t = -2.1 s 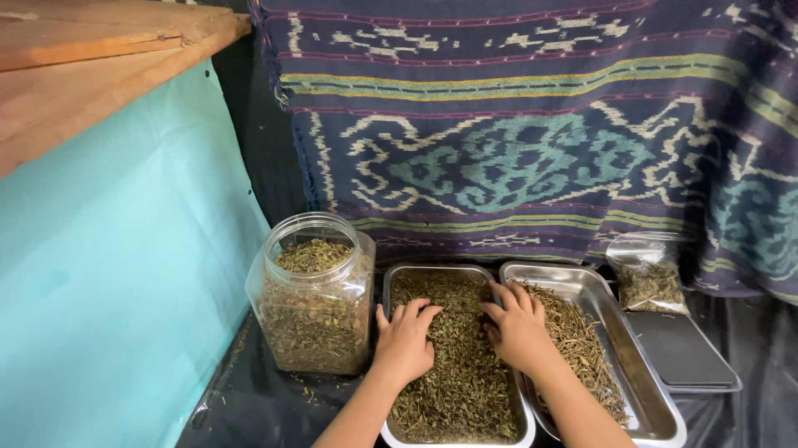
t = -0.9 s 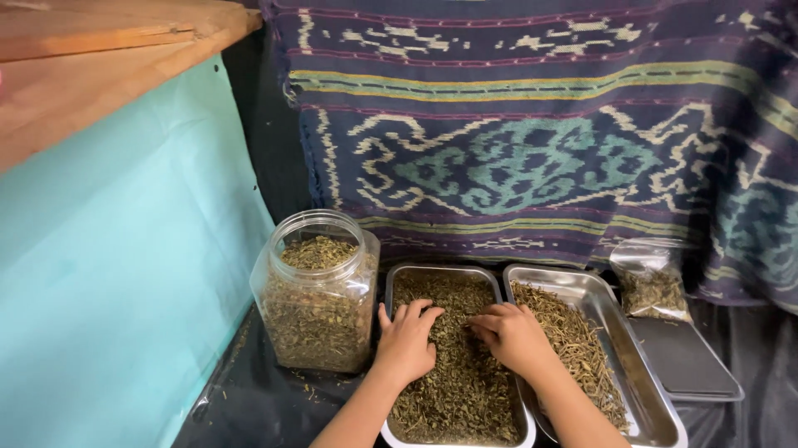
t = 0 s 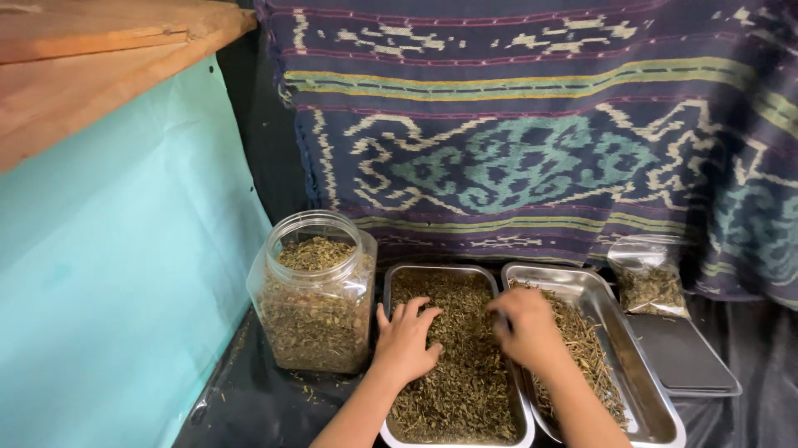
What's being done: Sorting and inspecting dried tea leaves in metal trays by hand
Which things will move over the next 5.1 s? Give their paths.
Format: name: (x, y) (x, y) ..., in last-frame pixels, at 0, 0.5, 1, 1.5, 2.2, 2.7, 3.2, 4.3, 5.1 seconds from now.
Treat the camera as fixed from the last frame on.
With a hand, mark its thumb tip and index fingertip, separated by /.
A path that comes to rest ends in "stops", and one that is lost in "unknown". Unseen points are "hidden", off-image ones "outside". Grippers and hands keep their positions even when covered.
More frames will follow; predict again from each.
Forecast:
left hand: (442, 348)/(441, 311) (431, 337)/(440, 308) (419, 352)/(443, 313) (447, 337)/(441, 310) (424, 335)/(440, 301) (415, 346)/(442, 306) (437, 342)/(438, 325) (439, 327)/(433, 329) (438, 337)/(436, 331)
right hand: (500, 322)/(487, 309) (489, 330)/(479, 325) (494, 335)/(479, 325) (484, 344)/(475, 338) (473, 391)/(478, 400) (493, 345)/(489, 337) (476, 349)/(454, 330) (484, 363)/(489, 375) (482, 343)/(485, 338)

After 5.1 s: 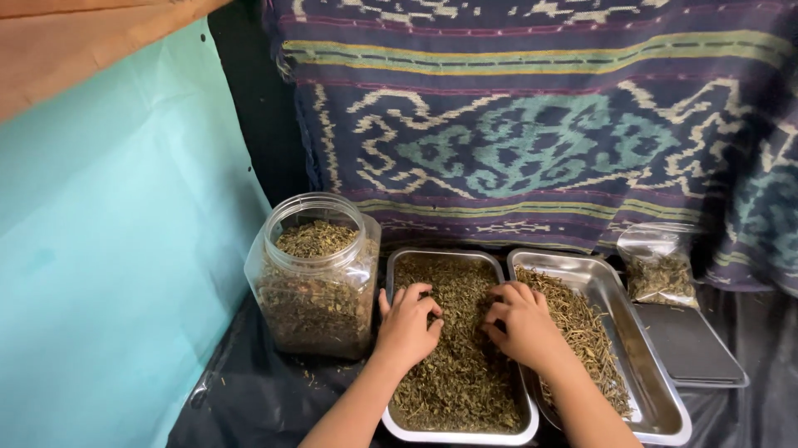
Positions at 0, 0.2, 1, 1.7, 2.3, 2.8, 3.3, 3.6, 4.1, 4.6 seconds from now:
left hand: (442, 325)/(440, 318) (439, 322)/(441, 319) (442, 325)/(441, 323) (444, 321)/(440, 321) (444, 323)/(441, 320) (443, 323)/(442, 318) (436, 344)/(446, 314) (449, 329)/(444, 300) (432, 334)/(446, 299) (438, 346)/(440, 334)
right hand: (487, 331)/(490, 326) (479, 329)/(485, 323) (482, 320)/(482, 318) (484, 322)/(482, 314) (507, 307)/(505, 292) (492, 349)/(492, 341) (492, 324)/(490, 319) (536, 313)/(546, 295) (493, 341)/(492, 335) (504, 325)/(493, 308)

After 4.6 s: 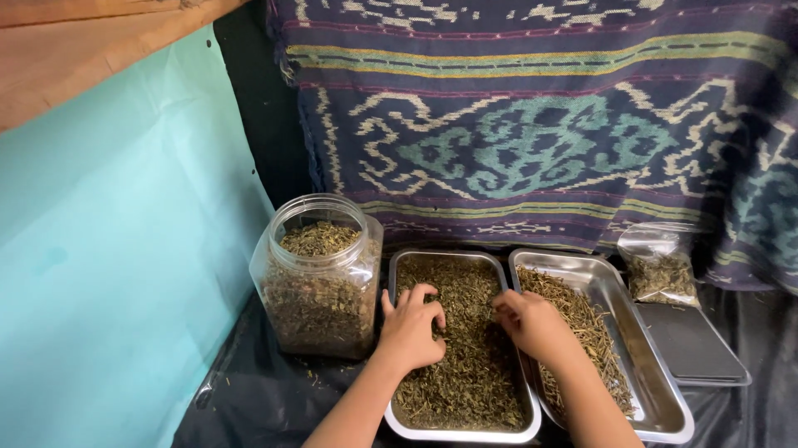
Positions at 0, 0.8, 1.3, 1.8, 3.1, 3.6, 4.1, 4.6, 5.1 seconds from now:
small dried tea stem: hidden hidden hidden hidden hidden hidden hidden (443, 323) (471, 323)
left hand: (440, 344)/(442, 332) (456, 330)/(451, 333) (427, 322)/(452, 313) (423, 352)/(464, 307) (426, 321)/(443, 295) (434, 337)/(447, 335) (445, 338)/(441, 337) (449, 326)/(443, 330) (465, 327)/(465, 323)
right hand: (506, 324)/(495, 307) (470, 334)/(468, 319) (513, 297)/(515, 297) (479, 365)/(500, 378) (481, 326)/(477, 317) (491, 320)/(483, 314) (497, 324)/(488, 321) (518, 302)/(520, 297) (477, 335)/(469, 324)

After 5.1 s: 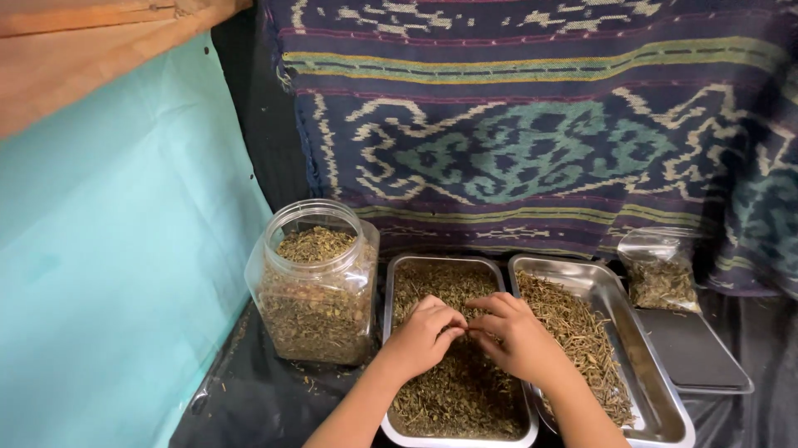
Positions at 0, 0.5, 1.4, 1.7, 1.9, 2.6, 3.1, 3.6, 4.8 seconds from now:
small dried tea stem: hidden hidden hidden hidden hidden (435, 312) (463, 325) hidden hidden
left hand: (462, 333)/(462, 329) (440, 326)/(454, 311) (433, 351)/(443, 296) (429, 357)/(453, 318) (421, 322)/(434, 293) (434, 316)/(434, 314) (455, 328)/(457, 323) (422, 318)/(432, 309) (437, 339)/(449, 321)
right hand: (474, 341)/(466, 330) (513, 307)/(517, 305) (479, 341)/(471, 311) (472, 337)/(457, 304) (466, 338)/(454, 320) (519, 306)/(521, 304) (474, 340)/(470, 330) (473, 338)/(462, 329) (469, 381)/(470, 359)

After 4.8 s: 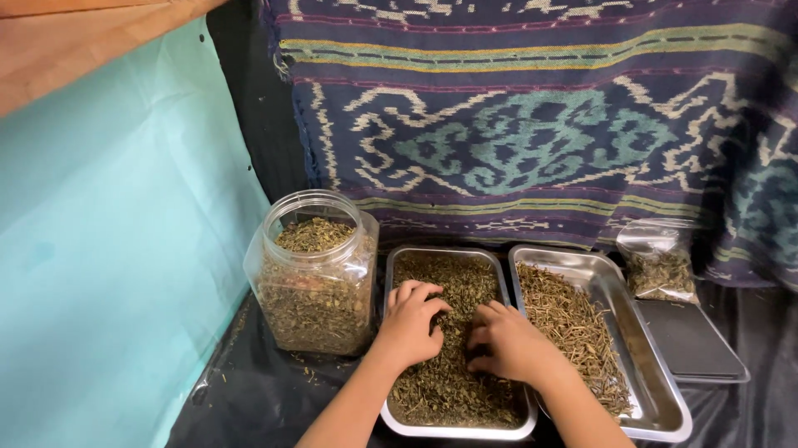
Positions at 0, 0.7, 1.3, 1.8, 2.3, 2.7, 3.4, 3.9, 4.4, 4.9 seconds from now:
left hand: (437, 330)/(449, 312) (422, 311)/(439, 286) (435, 346)/(437, 344) (453, 327)/(451, 331) (459, 330)/(455, 326) (423, 340)/(438, 294) (439, 322)/(439, 300) (442, 320)/(442, 299) (454, 320)/(438, 278) (432, 312)/(448, 298)
right hand: (468, 372)/(470, 349) (495, 338)/(490, 330) (495, 334)/(489, 323) (476, 334)/(477, 320) (477, 337)/(472, 330) (514, 305)/(534, 316) (487, 340)/(490, 332) (506, 334)/(505, 328) (525, 336)/(519, 326) (510, 348)/(508, 341)

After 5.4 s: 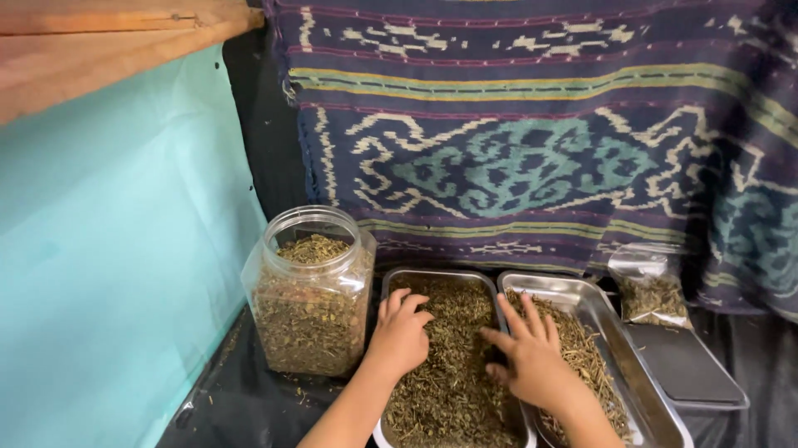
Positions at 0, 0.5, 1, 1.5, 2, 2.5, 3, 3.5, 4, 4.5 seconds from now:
left hand: (421, 331)/(432, 320) (412, 325)/(412, 298) (426, 326)/(438, 319) (450, 367)/(449, 316) (428, 333)/(443, 329) (419, 338)/(434, 321) (424, 336)/(434, 324) (425, 330)/(427, 332) (439, 325)/(446, 309) (451, 332)/(451, 330)
right hand: (494, 369)/(478, 328) (494, 364)/(486, 358) (495, 363)/(476, 329) (489, 371)/(475, 351) (486, 368)/(480, 358) (477, 358)/(485, 326) (490, 382)/(488, 373) (489, 374)/(491, 364) (477, 365)/(484, 358) (484, 343)/(488, 324)

